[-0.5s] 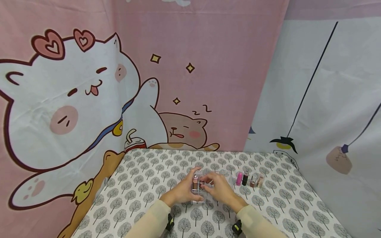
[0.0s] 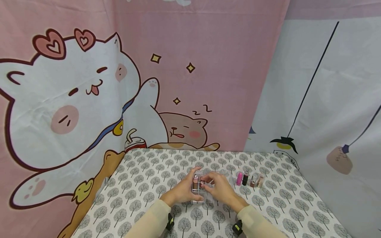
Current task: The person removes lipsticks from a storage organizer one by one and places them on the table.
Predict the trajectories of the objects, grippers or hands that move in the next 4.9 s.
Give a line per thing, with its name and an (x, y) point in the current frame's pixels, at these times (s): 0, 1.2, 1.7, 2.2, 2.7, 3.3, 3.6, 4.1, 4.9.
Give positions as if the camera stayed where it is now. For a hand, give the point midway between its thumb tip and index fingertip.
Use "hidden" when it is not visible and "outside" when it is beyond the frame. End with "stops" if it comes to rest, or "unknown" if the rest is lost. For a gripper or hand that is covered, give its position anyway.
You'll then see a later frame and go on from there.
short red and silver lipstick: (203, 184) (205, 181) (208, 179) (216, 177) (224, 175) (232, 174) (236, 174) (241, 177) (243, 181)
right hand: (206, 184) (210, 179) (213, 176) (221, 174) (229, 173) (237, 172) (241, 173) (246, 174) (250, 180)

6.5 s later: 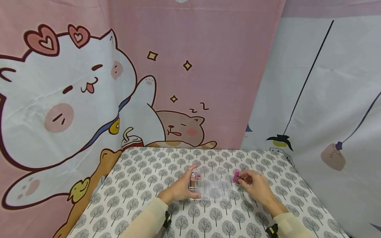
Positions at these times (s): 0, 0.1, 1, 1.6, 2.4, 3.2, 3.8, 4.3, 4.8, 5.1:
right hand: (244, 179) (245, 178) (235, 174) (225, 175) (213, 174) (207, 175) (204, 176) stops

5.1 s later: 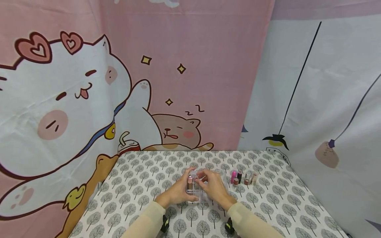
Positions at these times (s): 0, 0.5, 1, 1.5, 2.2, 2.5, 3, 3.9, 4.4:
gold lipstick with clear pinkish cap: (196, 181) (196, 181) (196, 181) (196, 181) (197, 178) (197, 177) (200, 176) (208, 176) (216, 175)
right hand: (201, 178) (200, 178) (200, 177) (201, 177) (201, 175) (202, 173) (205, 172) (214, 170) (222, 169)

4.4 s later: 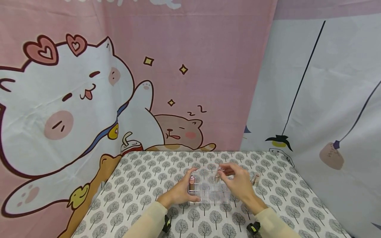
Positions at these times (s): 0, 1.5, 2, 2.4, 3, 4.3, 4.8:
gold lipstick with clear pinkish cap: (218, 175) (235, 173) (241, 172) (245, 173) (246, 178) (244, 183) (244, 183)
right hand: (224, 170) (242, 167) (250, 166) (253, 168) (253, 173) (250, 180) (250, 178)

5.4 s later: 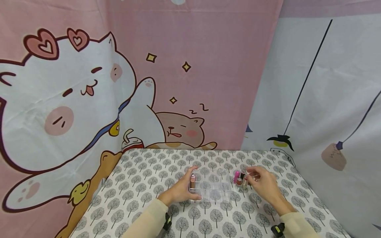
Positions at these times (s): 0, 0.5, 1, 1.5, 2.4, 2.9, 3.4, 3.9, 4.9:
right hand: (251, 174) (247, 173) (241, 173) (230, 175) (211, 179) (206, 180) (200, 182) (198, 183) (197, 183)

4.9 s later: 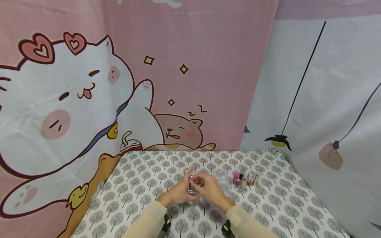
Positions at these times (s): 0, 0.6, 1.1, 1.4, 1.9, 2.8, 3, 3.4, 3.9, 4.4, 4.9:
rose-gold lipstick tube: (192, 187) (192, 186) (192, 186) (193, 186) (194, 184) (194, 182) (195, 182) (198, 181) (206, 180) (217, 177) (226, 176)
right hand: (196, 184) (196, 184) (196, 183) (196, 183) (197, 182) (199, 178) (199, 177) (203, 177) (211, 175) (222, 173) (232, 172)

